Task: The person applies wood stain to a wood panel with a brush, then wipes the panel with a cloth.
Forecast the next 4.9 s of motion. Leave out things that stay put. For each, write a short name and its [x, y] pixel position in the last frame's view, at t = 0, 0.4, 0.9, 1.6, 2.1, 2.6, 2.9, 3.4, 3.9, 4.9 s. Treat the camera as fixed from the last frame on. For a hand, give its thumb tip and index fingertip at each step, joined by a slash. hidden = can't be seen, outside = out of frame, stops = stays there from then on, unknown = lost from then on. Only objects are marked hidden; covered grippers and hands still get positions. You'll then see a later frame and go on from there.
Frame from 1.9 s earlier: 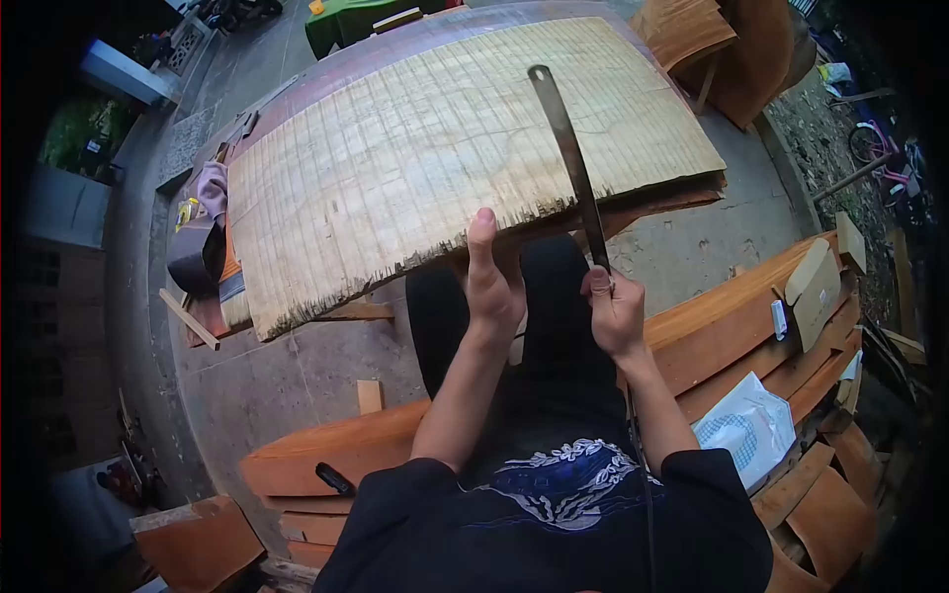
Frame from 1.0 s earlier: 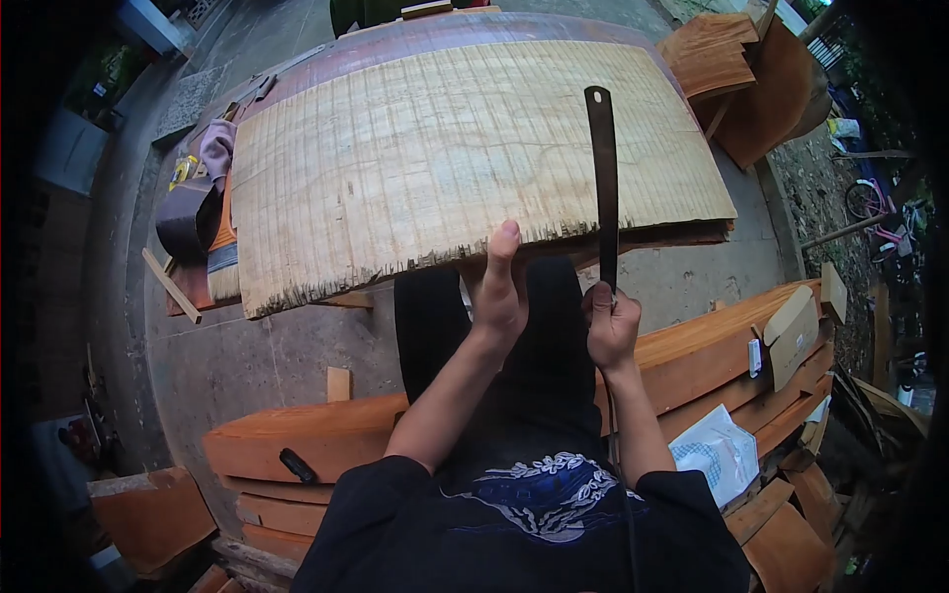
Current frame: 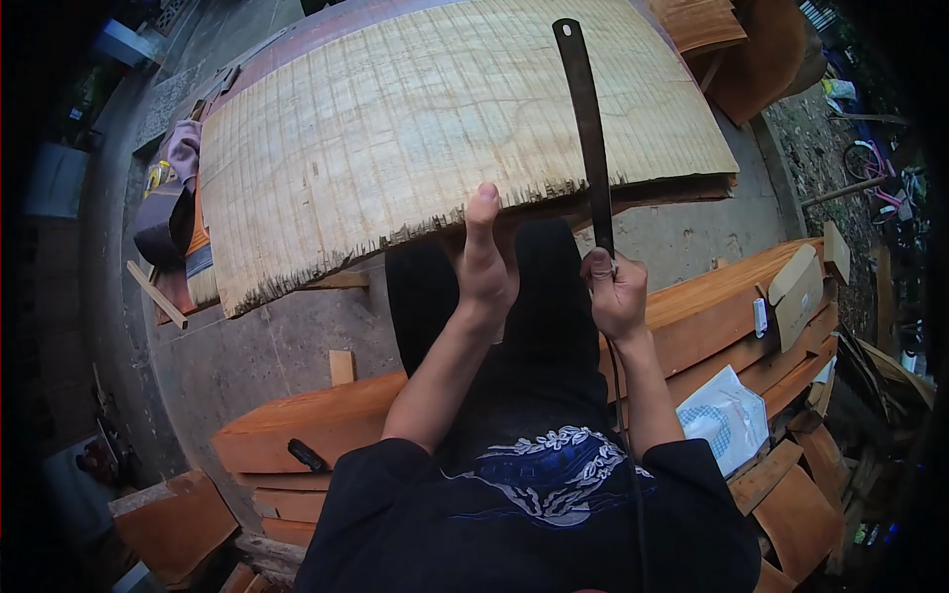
long saw blade with wrapped handle: [595, 151] [592, 169] [592, 153] [582, 147] [589, 151] [598, 127] [583, 125] [585, 121] [621, 133] [615, 152]
right hand: [595, 248]/[587, 278] [602, 252]/[597, 279] [599, 238]/[590, 269] [603, 237]/[599, 266] [591, 243]/[579, 274] [594, 224]/[578, 274] [598, 224]/[584, 280] [589, 225]/[576, 259] [620, 233]/[606, 262] [614, 242]/[604, 265]

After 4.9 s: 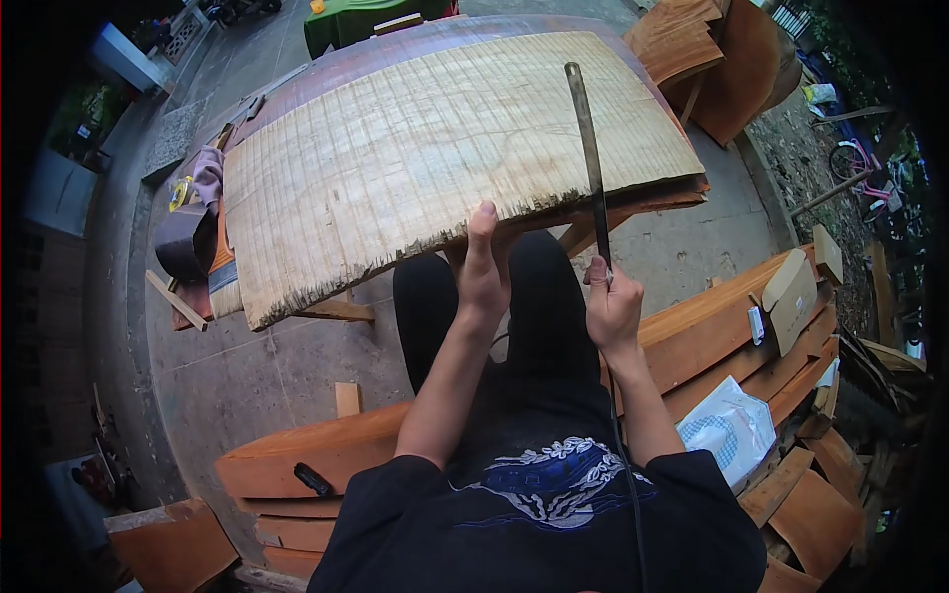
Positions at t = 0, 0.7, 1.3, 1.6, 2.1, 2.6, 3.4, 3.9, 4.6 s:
long saw blade with wrapped handle: [593, 175] [591, 160] [597, 158] [596, 163] [593, 165] [593, 154] [587, 150] [584, 153] [580, 140]
right hand: [598, 252]/[592, 277] [596, 233]/[590, 251] [589, 243]/[585, 268] [599, 243]/[588, 283] [590, 247]/[585, 282] [589, 247]/[576, 287] [592, 234]/[587, 271] [595, 234]/[596, 265] [602, 209]/[607, 255]

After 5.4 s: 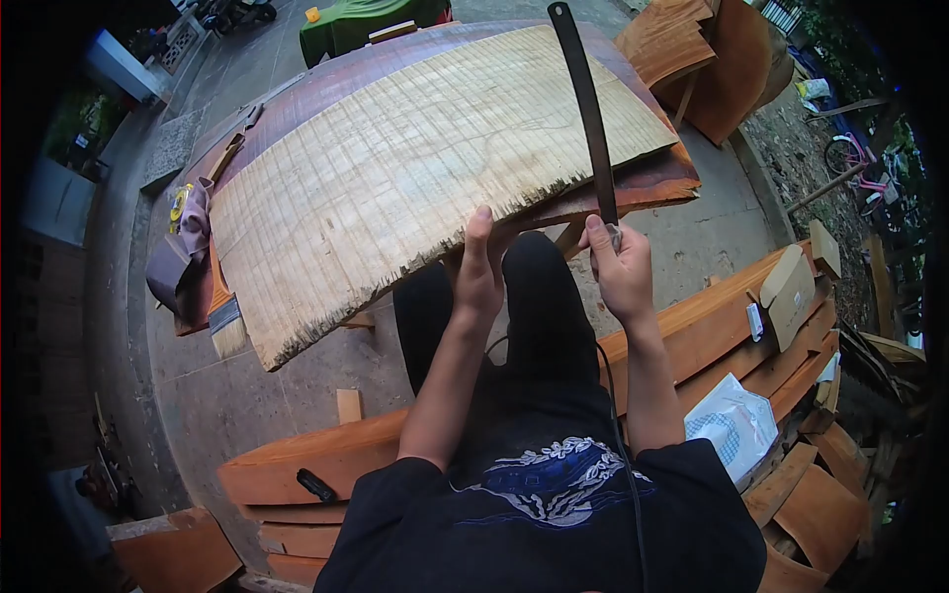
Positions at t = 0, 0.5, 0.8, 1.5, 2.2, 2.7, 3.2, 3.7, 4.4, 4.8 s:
pale wood panel: [437, 163] [431, 165] [418, 169] [437, 179] [445, 147] [445, 147] [445, 147] [445, 147] [445, 147] [466, 148]
long saw blade with wrapped handle: [593, 127] [578, 90] [540, 89] [564, 97] [398, 245] [216, 225] [229, 194] [224, 227] stops
dark sandpaper sheet: [173, 267] [173, 267] [173, 267] [173, 267] [173, 267] [173, 267] [173, 267] [185, 251] [428, 191] [568, 129]
left hand: [482, 208]/[500, 188] [485, 208]/[501, 187] [488, 211]/[500, 190] [439, 381]/[416, 339] [397, 286]/[385, 228] [221, 277]/[216, 260] [235, 211]/[216, 205] [175, 278]/[157, 250] [381, 185]/[395, 152] [308, 178]/[279, 154]
right hand: [592, 218]/[589, 251] [576, 180]/[579, 175] [577, 175]/[583, 173] [624, 150]/[617, 130] [512, 235]/[481, 214] [575, 139]/[583, 109] [586, 133]/[584, 118] [586, 131]/[581, 120] [450, 235]/[402, 215] [560, 172]/[522, 131]

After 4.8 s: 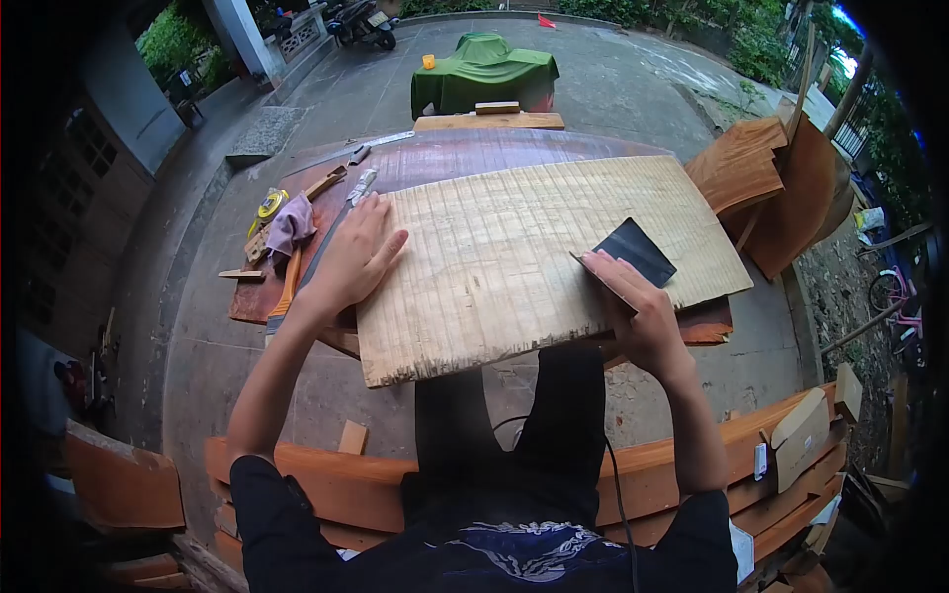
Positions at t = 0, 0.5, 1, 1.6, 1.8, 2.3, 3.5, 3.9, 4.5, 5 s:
pale wood panel: [541, 255] [560, 266] [568, 246] [570, 231] [569, 232] [583, 225] [559, 242] [552, 238] [559, 227] [566, 222]
dark sandpaper sheet: [629, 259] [671, 218] [675, 230] [650, 176] [563, 182] [481, 217] [663, 159] [658, 143] [624, 199] [720, 202]
left hand: [404, 236]/[383, 203] [499, 454]/[508, 377] [536, 404]/[523, 334] [553, 361]/[532, 315] [555, 362]/[535, 317] [550, 375]/[532, 332] [496, 377]/[469, 342] [498, 370]/[469, 335] [527, 350]/[498, 313] [533, 351]/[503, 315]
right hand: [612, 297]/[591, 257] [648, 221]/[651, 202] [648, 232]/[642, 205] [625, 173]/[615, 159] [534, 200]/[529, 180] [476, 257]/[436, 226] [646, 166]/[656, 170] [634, 142]/[645, 146] [602, 225]/[605, 193] [696, 204]/[708, 192]

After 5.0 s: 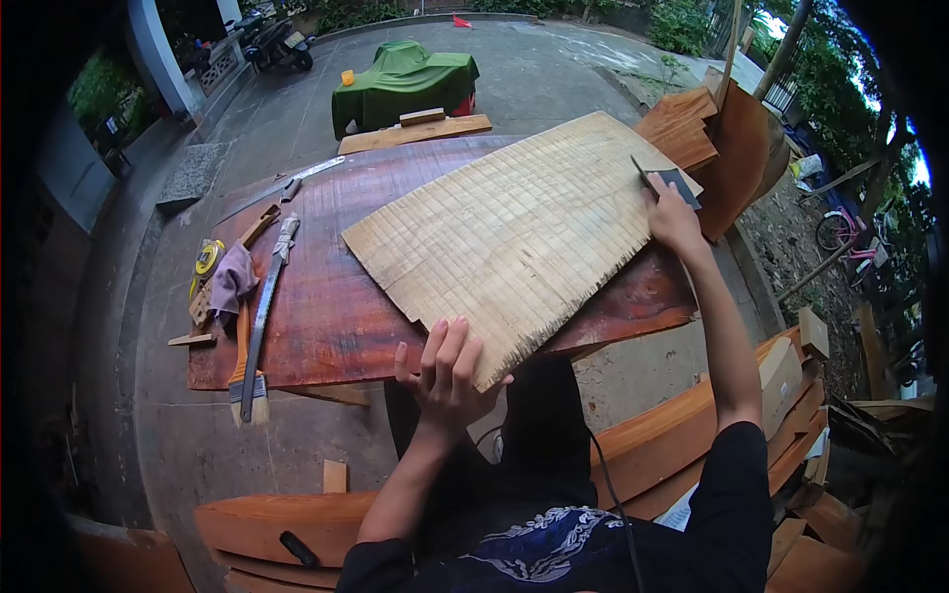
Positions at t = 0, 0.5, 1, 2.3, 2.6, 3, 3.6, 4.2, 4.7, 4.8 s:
dark sandpaper sheet: [667, 187] [682, 199] [575, 275] [610, 232] [621, 229] [547, 240] [549, 246] [547, 249] [548, 249] [527, 240]
paintbrush with orange handle: [245, 371] [245, 371] [245, 371] [245, 371] [245, 371] [245, 371] [246, 370] [230, 383] [177, 385] [207, 385]
left hand: [510, 373]/[473, 343] [516, 368]/[480, 336] [520, 355]/[486, 326] [526, 355]/[478, 313] [524, 355]/[482, 315] [457, 374]/[423, 332] [275, 402]/[224, 383] [251, 401]/[195, 378] [203, 417]/[142, 404] [233, 425]/[164, 405]
right hand: [644, 192]/[652, 178] [659, 195]/[672, 193] [565, 313]/[567, 270] [592, 262]/[604, 230] [613, 254]/[614, 225] [526, 297]/[514, 254] [501, 317]/[490, 263] [508, 311]/[493, 268] [507, 306]/[495, 265] [513, 312]/[501, 262]

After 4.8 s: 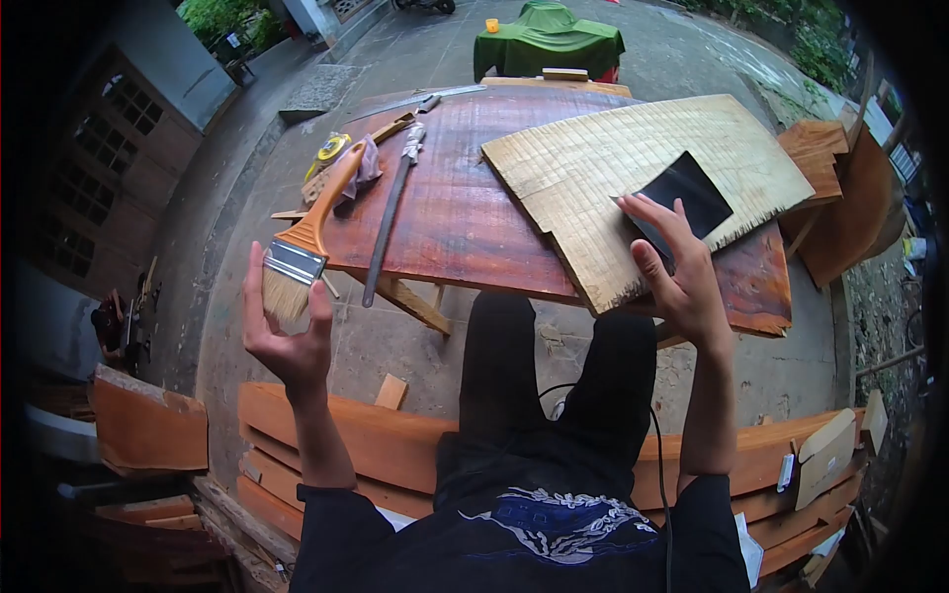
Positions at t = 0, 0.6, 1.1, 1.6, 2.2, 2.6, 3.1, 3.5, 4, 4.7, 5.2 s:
paintbrush with orange handle: [304, 240] [711, 272] [737, 261] [745, 266] [770, 273] [765, 286] [799, 273] [805, 241] [773, 221] [778, 225] [777, 217]
left hand: [318, 279]/[253, 248] [639, 336]/[657, 239] [620, 262]/[619, 216] [619, 264]/[617, 216] unknown
right hand: [631, 246]/[630, 198] [725, 250]/[726, 249] [720, 252]/[727, 256] [737, 252]/[746, 250] [767, 256]/[780, 261] [762, 279]/[765, 286] [790, 271]/[804, 275] [803, 228]/[816, 229] [764, 222]/[776, 224] [770, 217]/[781, 222] [758, 222]/[762, 224]

